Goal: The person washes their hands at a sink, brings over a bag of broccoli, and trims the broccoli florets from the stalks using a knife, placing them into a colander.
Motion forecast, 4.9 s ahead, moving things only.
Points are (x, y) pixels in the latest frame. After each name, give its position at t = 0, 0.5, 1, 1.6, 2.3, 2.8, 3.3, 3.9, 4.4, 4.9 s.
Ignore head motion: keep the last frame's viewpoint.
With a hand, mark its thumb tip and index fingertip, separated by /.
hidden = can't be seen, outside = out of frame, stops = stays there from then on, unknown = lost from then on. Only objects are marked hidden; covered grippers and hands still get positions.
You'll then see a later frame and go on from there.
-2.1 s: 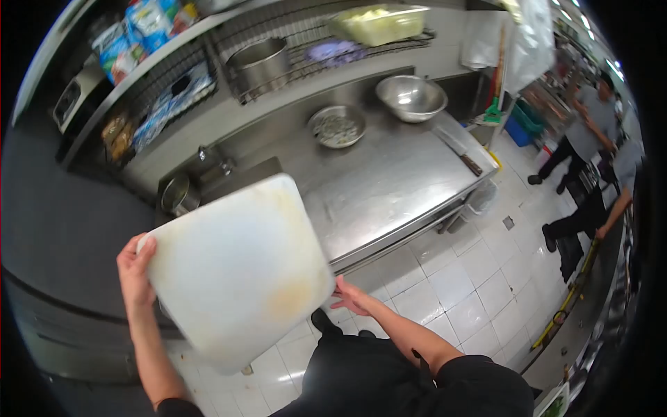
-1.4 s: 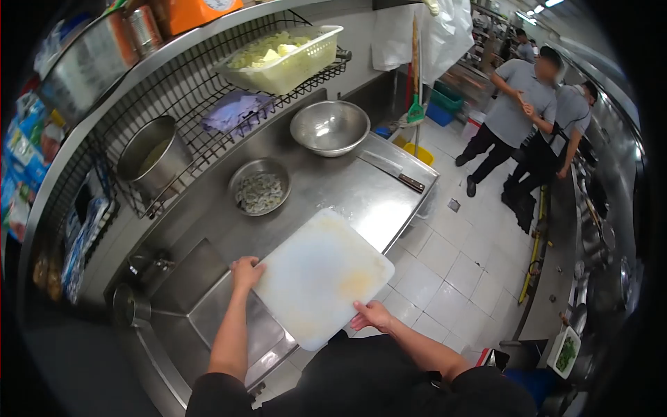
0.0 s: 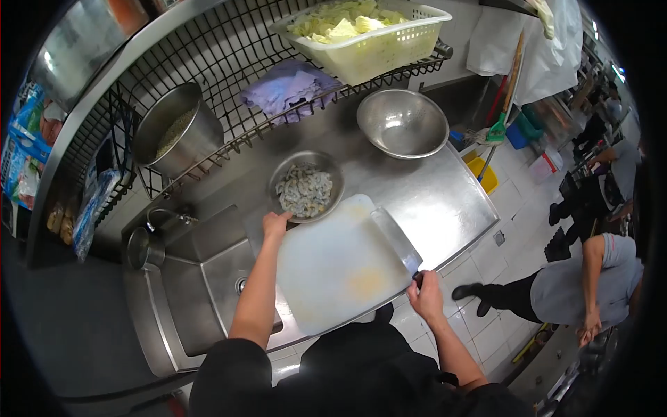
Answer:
white cutting board: (339, 264) (339, 264) (339, 264) (339, 264) (345, 256) (325, 270) (303, 274) stops
cleaver with wooden handle: (399, 244) (372, 249) (373, 247) (372, 240) (374, 226) (351, 241) (309, 254) stops
small steel bowl of shrimp: (305, 187) (301, 179) (398, 110) (401, 132) (401, 132) (401, 132) (401, 132) (401, 132) hidden hidden
green scouring sponge: hidden hidden hidden hidden hidden hidden (130, 268) (114, 262) (136, 251) (131, 253)
left hand: (287, 216)/(279, 215) (290, 201)/(291, 202) (379, 122)/(376, 118) (305, 202)/(296, 207) (324, 296)/(303, 296) (295, 312)/(271, 311) (277, 317)/(279, 320) (136, 263)/(138, 260) (147, 253)/(150, 252) (134, 249)/(130, 246)
right hand: (412, 281)/(419, 275) (386, 281)/(394, 274) (384, 278)/(393, 270) (390, 271)/(397, 260) (396, 251)/(399, 240) (372, 268)/(374, 253) (259, 258)/(258, 252) (223, 252)/(226, 255) (228, 242)/(229, 253) (163, 221)/(176, 217)

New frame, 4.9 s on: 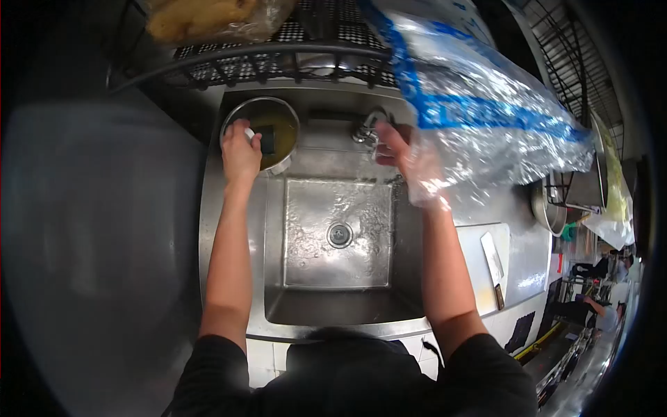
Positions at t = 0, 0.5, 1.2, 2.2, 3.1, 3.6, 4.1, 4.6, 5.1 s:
small white drain plug: (250, 134) (390, 192) (415, 180) (311, 207) (354, 198) (347, 207) (341, 215) (351, 215) (346, 216)
curved chrome faucet: (375, 125) (380, 124) (387, 123) (361, 117) (369, 118) (374, 128) stops
left hand: (253, 129)/(245, 120) (395, 184)/(395, 183) (422, 183)/(423, 181) (310, 201)/(313, 206) (354, 187)/(356, 187) (350, 195)/(353, 193) (348, 215)/(340, 207) (359, 217)/(349, 204) (353, 222)/(347, 209)
right hand: (382, 135)/(388, 138) (394, 151)/(391, 162) (415, 155)/(423, 173) (322, 124)/(312, 153) (335, 127)/(328, 155) (348, 151)/(358, 180) (352, 153)/(358, 178) (352, 151)/(357, 175) (357, 154)/(369, 179)

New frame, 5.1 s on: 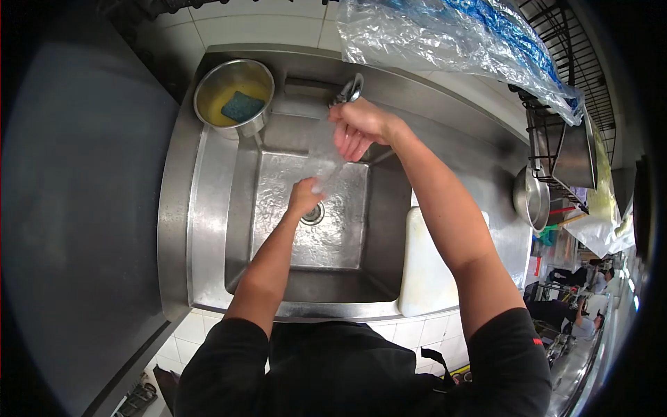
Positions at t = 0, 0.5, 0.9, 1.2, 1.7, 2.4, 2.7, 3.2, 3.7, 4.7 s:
left hand: (325, 195)/(320, 181) (322, 188)/(315, 174) (311, 203)/(307, 193) (310, 210)/(310, 205) (312, 212)/(310, 211) (254, 353)/(245, 346) (318, 390)/(317, 391) (338, 398)/(342, 395) (331, 414)/(334, 411) (280, 352)/(278, 346)
right hand: (330, 113)/(340, 140) (331, 114)/(332, 136) (345, 166)/(360, 146) (363, 275)/(368, 261) (353, 298)/(354, 288) outside outside outside outside outside

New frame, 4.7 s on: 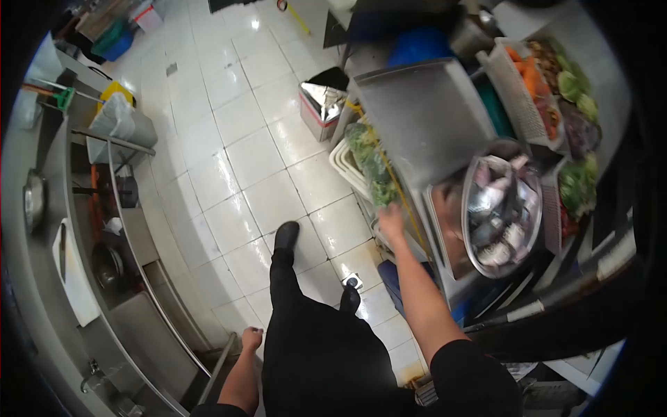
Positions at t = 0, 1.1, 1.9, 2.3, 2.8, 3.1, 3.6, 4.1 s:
clear plastic bag of broccoli: (372, 165) (367, 160) (247, 220) (76, 294) (43, 286) (40, 287) (37, 287) (42, 293)
left hand: (260, 326)/(256, 328) (341, 165)/(345, 174) (248, 255)/(268, 238) (104, 323)/(100, 296) (48, 297)/(44, 306) (45, 304)/(42, 312) (40, 310)/(40, 319) (40, 312)/(43, 318)
right hand: (378, 204)/(385, 201) (373, 161)/(380, 172) (227, 295)/(247, 291) (54, 342)/(57, 330) (44, 304)/(46, 302) (40, 309)/(43, 304) (35, 318)/(37, 315) (35, 293)/(34, 289)

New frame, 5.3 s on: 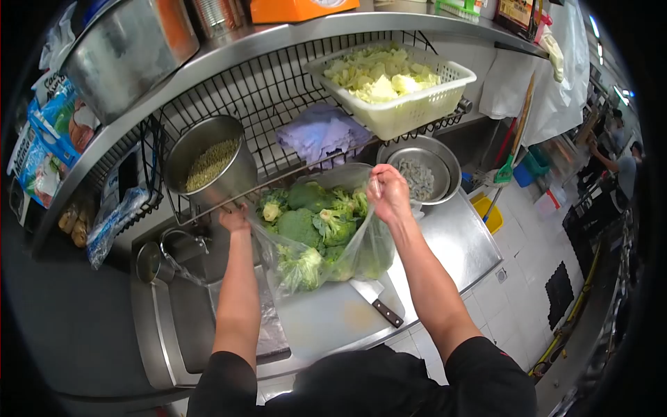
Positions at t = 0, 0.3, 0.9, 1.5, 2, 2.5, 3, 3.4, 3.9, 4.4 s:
cleaver with wooden handle: (373, 299) (373, 299) (361, 282) (362, 283) (368, 290) stops
clear plastic bag of broccoli: (316, 229) (309, 217) (314, 214) stops
broccoli head: (273, 208) (273, 208) (260, 238) (242, 252) (316, 316) (321, 318) (320, 319) stops
left hand: (228, 194)/(229, 195) (234, 201)/(233, 195) (266, 235)/(241, 231) (229, 254)/(238, 247) (302, 313)/(294, 297) (308, 315)/(302, 302) (301, 317)/(294, 303) (298, 331)/(288, 311) (305, 330)/(298, 305) (307, 327)/(300, 305)
right hand: (377, 173)/(375, 168) (363, 182)/(358, 184) (374, 312)/(382, 300) (381, 311)/(389, 302) (428, 350)/(427, 351) (393, 385)/(391, 387) (377, 339)/(374, 339) (345, 298)/(347, 296) (343, 298)/(346, 296) (372, 320)/(367, 316)

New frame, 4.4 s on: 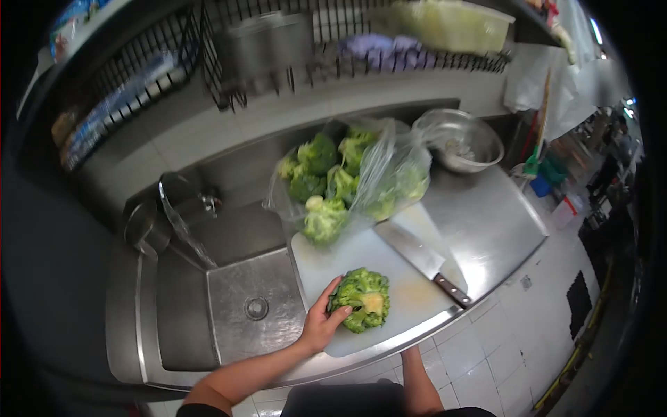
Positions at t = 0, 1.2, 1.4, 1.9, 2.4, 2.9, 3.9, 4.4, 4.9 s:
cleaver with wooden handle: (421, 259) (421, 259) (412, 258) (425, 256) (396, 257) (289, 271) (250, 271) (169, 256) (296, 204)
broccoli head: (361, 299) (366, 293) (367, 291) (348, 293) (310, 301) (262, 316) (182, 307) (168, 295) (275, 239)
large steel colander: hidden (491, 221) (491, 221) (491, 221) (484, 225) (402, 249) (409, 249) stops
left hand: (348, 306)/(339, 276) (364, 293)/(345, 288) (369, 276)/(348, 280) (317, 288)/(339, 283) (279, 296)/(311, 284) (226, 310)/(253, 295) (144, 317)/(167, 286) (137, 303)/(162, 280) (240, 229)/(269, 203)
right hand: (409, 318)/(402, 314) (495, 287)/(491, 298) (445, 294)/(455, 275) (468, 299)/(478, 275) (459, 269)/(459, 259) (341, 304)/(347, 290) (267, 327)/(264, 307) (154, 313)/(146, 293) (290, 307)/(287, 269)

